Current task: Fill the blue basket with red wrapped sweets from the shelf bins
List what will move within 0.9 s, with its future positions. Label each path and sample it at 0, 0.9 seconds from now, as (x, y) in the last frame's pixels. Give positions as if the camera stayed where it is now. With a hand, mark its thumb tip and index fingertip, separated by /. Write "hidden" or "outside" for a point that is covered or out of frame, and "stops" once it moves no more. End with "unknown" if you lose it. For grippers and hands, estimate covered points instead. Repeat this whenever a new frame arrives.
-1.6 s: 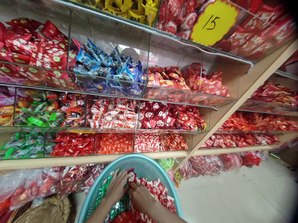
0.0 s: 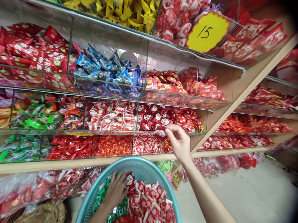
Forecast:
dark red wrapped sweet: (161, 132) (137, 181)
right hand: (168, 131)/(167, 130) (148, 152)/(144, 154)

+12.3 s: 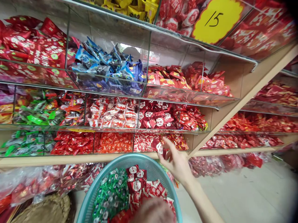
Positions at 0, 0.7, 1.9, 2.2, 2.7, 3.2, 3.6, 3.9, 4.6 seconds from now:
dark red wrapped sweet: (159, 147) (136, 176) (135, 191) hidden hidden hidden hidden hidden hidden
left hand: (153, 190)/(161, 192) (132, 166)/(134, 164) (126, 182)/(128, 179) (110, 171)/(111, 170) (109, 167)/(108, 166) stops
right hand: (162, 154)/(163, 137) (145, 173)/(143, 177) (138, 187)/(141, 191) (139, 173)/(145, 177) (133, 169)/(135, 171) (132, 164)/(136, 169) (130, 168)/(133, 172) unknown

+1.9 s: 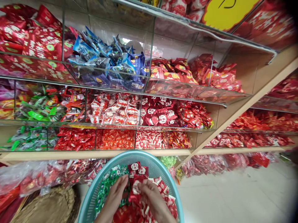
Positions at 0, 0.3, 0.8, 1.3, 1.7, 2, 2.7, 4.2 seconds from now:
left hand: (127, 178)/(129, 176) (111, 167)/(112, 166) (111, 163)/(109, 162) (111, 164)/(109, 161) stops
right hand: (139, 183)/(142, 188) (140, 170)/(146, 173) (134, 166)/(136, 168) (134, 160)/(137, 165) (131, 164)/(134, 168) unknown

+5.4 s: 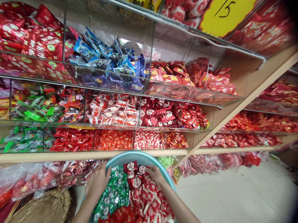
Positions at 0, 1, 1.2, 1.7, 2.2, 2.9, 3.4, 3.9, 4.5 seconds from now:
blue plastic basket: (131, 193) (131, 187) (132, 188) (131, 190) (131, 192) (132, 193) (131, 189) (131, 187) (131, 185)
dark red wrapped sweet: hidden (163, 113) (163, 113) (165, 126) (139, 169) (137, 178) (132, 177) stops
right hand: (144, 167)/(147, 170) (161, 117)/(164, 109) (162, 117)/(164, 108) (165, 126)/(165, 124) (142, 173)/(140, 176) (138, 182)/(135, 184) (145, 176)/(138, 179) (155, 123)/(154, 120) (155, 122)/(156, 119)

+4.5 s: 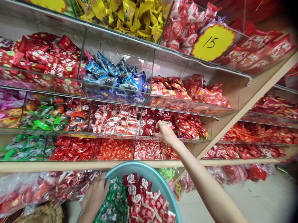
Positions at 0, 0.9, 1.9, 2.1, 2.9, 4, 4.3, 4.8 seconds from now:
blue plastic basket: (130, 199) (131, 207) (131, 203) (130, 203) (131, 199) (131, 205) stops
dark red wrapped sweet: (156, 127) (143, 167) (144, 178) (144, 178) (144, 178) (144, 178) (144, 178) hidden
dark red wrapped sweet: hidden hidden hidden hidden (156, 127) (160, 133) (158, 144) (135, 172)
right hand: (155, 132)/(157, 129) (151, 163)/(153, 166) (143, 168)/(136, 168) (145, 165)/(139, 164) (158, 130)/(154, 127) (164, 134)/(162, 133) (166, 149)/(163, 147) (134, 171)/(138, 175)

